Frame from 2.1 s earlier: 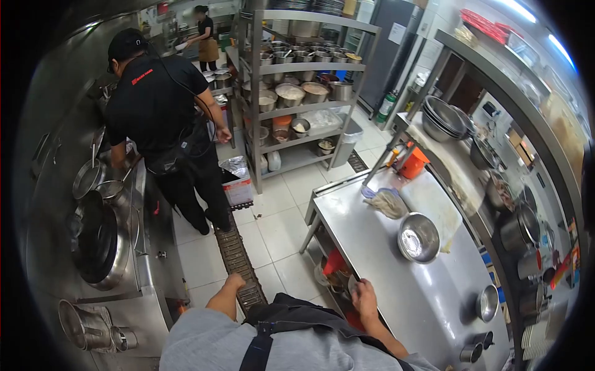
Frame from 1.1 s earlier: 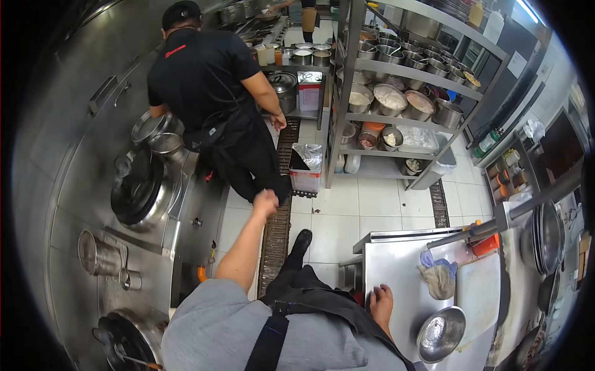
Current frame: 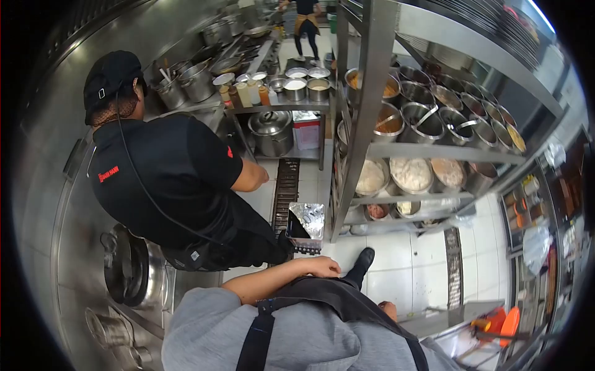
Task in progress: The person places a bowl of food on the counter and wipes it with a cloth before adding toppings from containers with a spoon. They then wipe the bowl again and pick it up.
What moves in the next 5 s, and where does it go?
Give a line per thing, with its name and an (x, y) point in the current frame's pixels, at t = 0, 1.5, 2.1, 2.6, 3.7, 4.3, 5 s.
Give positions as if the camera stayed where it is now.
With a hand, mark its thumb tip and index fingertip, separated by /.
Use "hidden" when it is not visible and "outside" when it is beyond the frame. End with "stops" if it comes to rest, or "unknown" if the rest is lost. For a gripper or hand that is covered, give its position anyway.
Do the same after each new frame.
left hand: (336, 275)/(338, 269) (360, 262)/(357, 263) (527, 198)/(529, 182) (543, 194)/(554, 175) (560, 203)/(561, 205) (565, 226)/(565, 231) (552, 311)/(549, 315)
right hand: (379, 306)/(378, 306) (449, 226)/(447, 227) (480, 218)/(479, 220) (468, 222)/(467, 224) (523, 256)/(521, 258) (513, 278)/(511, 281) (520, 344)/(517, 345)

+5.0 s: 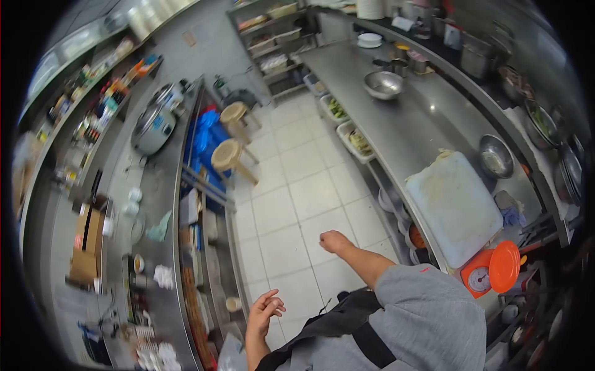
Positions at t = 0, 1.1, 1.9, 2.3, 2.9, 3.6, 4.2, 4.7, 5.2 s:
left hand: (278, 303)/(278, 292) (287, 148)/(293, 145) (285, 111)/(286, 111) (277, 93)/(279, 95) (316, 54)/(319, 53) (326, 52)/(329, 49) (326, 52)/(329, 49) unknown
right hand: (325, 243)/(327, 243) (381, 168)/(406, 167) (335, 84)/(347, 84) (339, 82)/(347, 83) (336, 81)/(340, 79) (310, 94)/(314, 98) (313, 87)/(317, 91) (304, 94)/(307, 97) (302, 95)/(305, 100)

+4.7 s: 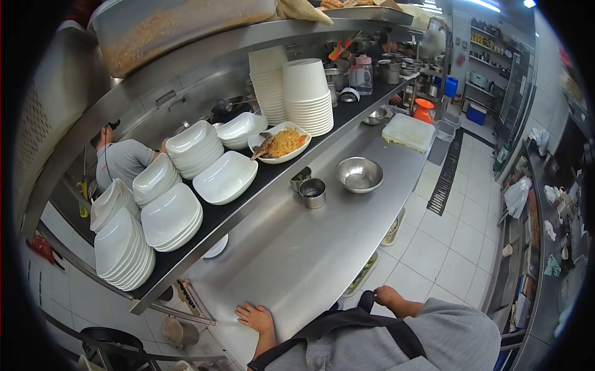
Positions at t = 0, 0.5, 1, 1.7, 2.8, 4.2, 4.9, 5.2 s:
tan cloth: (301, 10) (301, 10) (301, 10) (301, 10) outside (418, 152) (408, 251) (424, 223)
pink cloth: hidden hidden hidden hidden outside (463, 191) (458, 212) (462, 211)
right hand: (377, 299)/(376, 297) (381, 301)/(381, 297) (381, 297)/(382, 297) (395, 295)/(395, 293) (449, 263)/(448, 264) (476, 184)/(474, 186) (465, 204)/(465, 205) (457, 208)/(457, 211)

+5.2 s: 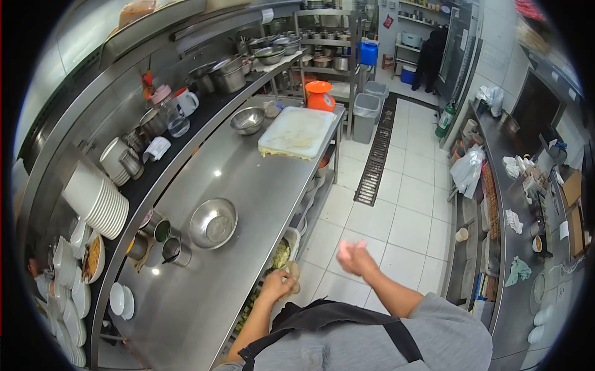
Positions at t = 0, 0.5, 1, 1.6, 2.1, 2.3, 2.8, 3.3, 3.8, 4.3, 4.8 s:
tan cloth: (293, 277) (313, 249) (335, 177) (365, 105) (367, 110) (363, 95) (345, 99) (310, 103) (262, 86) (240, 84) (244, 62)
pink cloth: (350, 255) (345, 229) (382, 153) (407, 86) (379, 91) (368, 71) (349, 70) (314, 72) (274, 61) (250, 63) (256, 37)
left hand: (293, 282)/(287, 275) (325, 236)/(323, 233) (355, 149)/(354, 149) (379, 78)/(378, 76) (372, 86)/(370, 88) (371, 73)/(369, 75) (343, 76)/(341, 76) (308, 85)/(305, 87) (265, 62)/(262, 63) (240, 67)/(239, 68) (246, 41)/(246, 40)
right hand: (340, 255)/(344, 255) (353, 217)/(351, 213) (412, 142)/(415, 141) (410, 77)/(409, 76) (384, 60)/(386, 62) (371, 66)/(372, 64) (351, 61)/(352, 62) (321, 63)/(321, 64) (284, 57)/(283, 57) (261, 57)/(259, 57) (260, 37)/(263, 34)

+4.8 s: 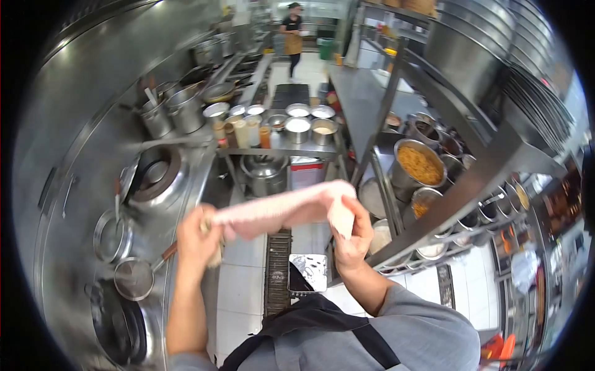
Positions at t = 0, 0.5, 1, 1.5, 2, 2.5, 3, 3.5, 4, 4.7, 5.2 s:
tan cloth: (214, 252) (315, 73) (450, 154) (440, 155) (429, 136) (431, 138) (427, 128) (379, 160) (407, 166) (360, 152) (349, 163)
pink cloth: (284, 211) (370, 139) (347, 185) (356, 271) (377, 286) (370, 293) (376, 268) (377, 248) (379, 240) (364, 229) (405, 227)
left hand: (217, 223)/(214, 217) (339, 40)/(337, 33) (490, 119)/(489, 112) (482, 122)/(481, 122) (477, 102)/(474, 103) (475, 107)/(472, 106) (472, 103)/(472, 103) (460, 123)/(458, 116) (470, 129)/(463, 118) (429, 101)/(432, 94) (443, 128)/(445, 115)
right hand: (333, 221)/(345, 199) (396, 190)/(429, 151) (370, 223)/(390, 188) (370, 290)/(403, 282) (377, 296)/(408, 294) (387, 291)/(416, 285) (392, 274)/(419, 265) (397, 254)/(421, 242) (392, 248)/(414, 236) (380, 236)/(403, 221) (381, 234)/(404, 218)

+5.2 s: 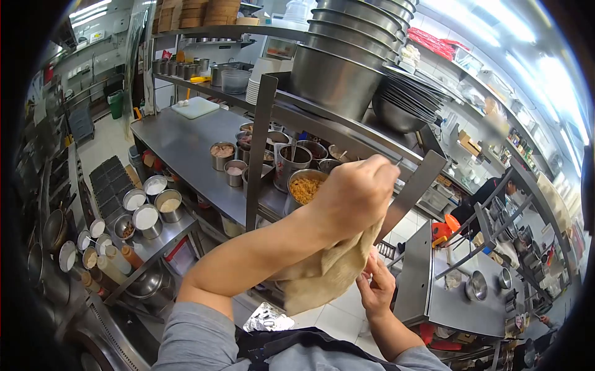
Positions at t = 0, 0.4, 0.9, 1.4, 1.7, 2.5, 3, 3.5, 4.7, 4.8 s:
tan cloth: (327, 267) (352, 254) (312, 278) (295, 277) (284, 234) (297, 162) (308, 153) (252, 273) (284, 172) (290, 179)
pink cloth: (372, 257) (336, 288) (370, 263) (367, 230) (363, 211) (377, 188) (377, 187) (355, 170) (375, 185) (373, 188)
left hand: (390, 186)/(391, 176) (391, 206)/(394, 190) (361, 268)/(380, 238) (346, 254)/(335, 238) (294, 160)/(298, 155) (374, 101)/(368, 97) (373, 83)/(373, 76) (299, 206)/(298, 188) (369, 101)/(370, 95) (366, 113)/(365, 108)
right hand: (358, 275)/(367, 253) (366, 281)/(373, 264) (399, 231)/(402, 222) (390, 158)/(391, 152) (441, 155)/(439, 152) (427, 146)/(429, 130) (401, 119)/(410, 106) (367, 16)/(359, 21) (427, 122)/(429, 104) (387, 136)/(388, 123)

